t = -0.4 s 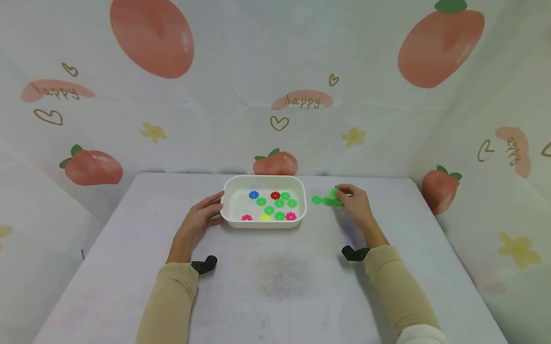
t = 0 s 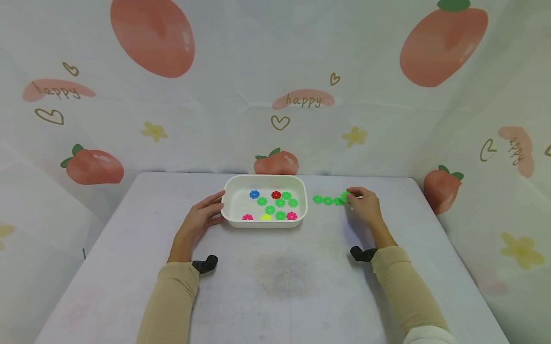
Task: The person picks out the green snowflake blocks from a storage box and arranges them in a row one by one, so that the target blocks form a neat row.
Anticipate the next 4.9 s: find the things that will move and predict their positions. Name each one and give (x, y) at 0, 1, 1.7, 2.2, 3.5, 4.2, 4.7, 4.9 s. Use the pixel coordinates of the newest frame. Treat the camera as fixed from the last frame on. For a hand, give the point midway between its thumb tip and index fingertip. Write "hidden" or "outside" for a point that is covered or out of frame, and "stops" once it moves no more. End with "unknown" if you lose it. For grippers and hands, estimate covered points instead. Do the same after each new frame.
right hand: (347, 193) (347, 199) (346, 182) (333, 174) (287, 177) (261, 189) (254, 193) (252, 193)

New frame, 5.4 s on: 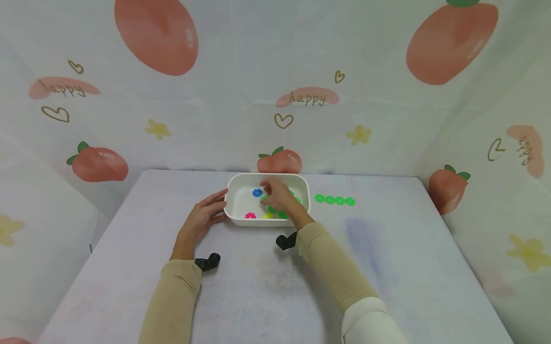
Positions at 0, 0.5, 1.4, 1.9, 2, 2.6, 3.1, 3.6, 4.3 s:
green snowflake block: (264, 199) (263, 199) (261, 187) (271, 184) (274, 185) (302, 186) (334, 186) (350, 190) (361, 198)
right hand: (257, 194) (257, 199) (255, 187) (268, 183) (271, 183) (301, 184) (333, 184) (351, 189) (364, 199)

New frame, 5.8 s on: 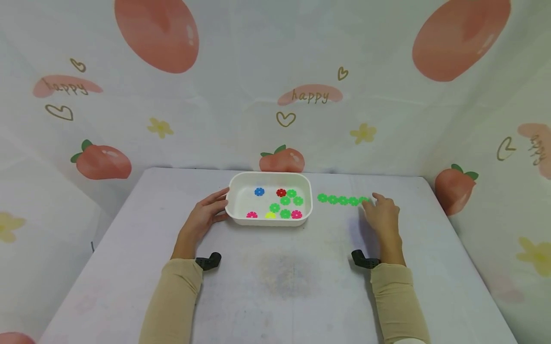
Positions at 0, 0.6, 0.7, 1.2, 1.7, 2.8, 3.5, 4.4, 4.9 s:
right hand: (369, 198) (360, 190) (357, 188) (340, 184) (324, 183) (289, 186) (269, 195) (266, 204) (267, 205)

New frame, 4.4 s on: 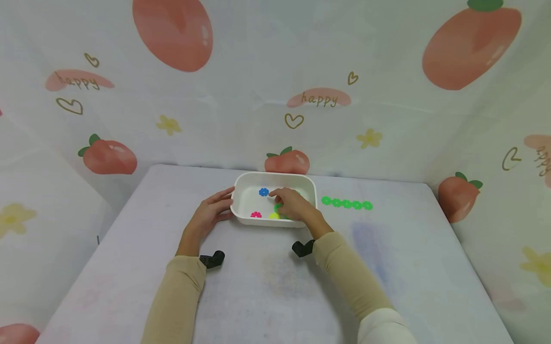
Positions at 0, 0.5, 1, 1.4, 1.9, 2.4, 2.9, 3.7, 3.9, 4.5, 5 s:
green snowflake block: (278, 207) (277, 203) (281, 192) (292, 187) (304, 188) (318, 189) (335, 193) (362, 198) (367, 200) (384, 203) (380, 206)
right hand: (271, 205) (272, 206) (275, 192) (287, 187) (301, 187) (317, 187) (334, 191) (363, 196) (369, 196) (387, 201) (383, 204)

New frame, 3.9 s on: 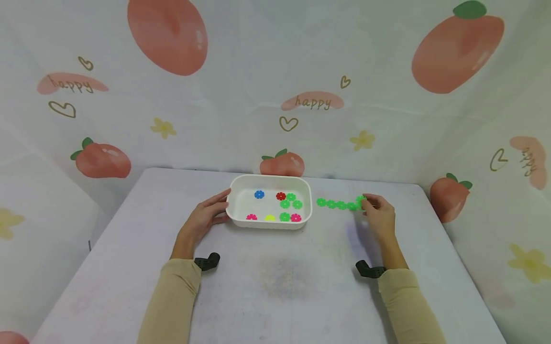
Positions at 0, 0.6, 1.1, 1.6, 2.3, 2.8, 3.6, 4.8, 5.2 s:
green snowflake block: (361, 201) (377, 204) (373, 207) (372, 207) hidden hidden hidden (372, 208) (372, 208)
right hand: (363, 197) (381, 202) (377, 205) (376, 203) (365, 189) (348, 186) (328, 187) unknown

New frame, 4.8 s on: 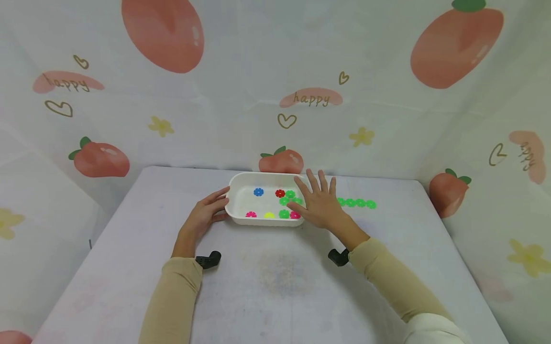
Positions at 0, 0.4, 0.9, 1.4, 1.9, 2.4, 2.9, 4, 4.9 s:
green snowflake block: (284, 201) (284, 201) (284, 201) (284, 201) (284, 201) (267, 202) (267, 203) (270, 188) (292, 180)

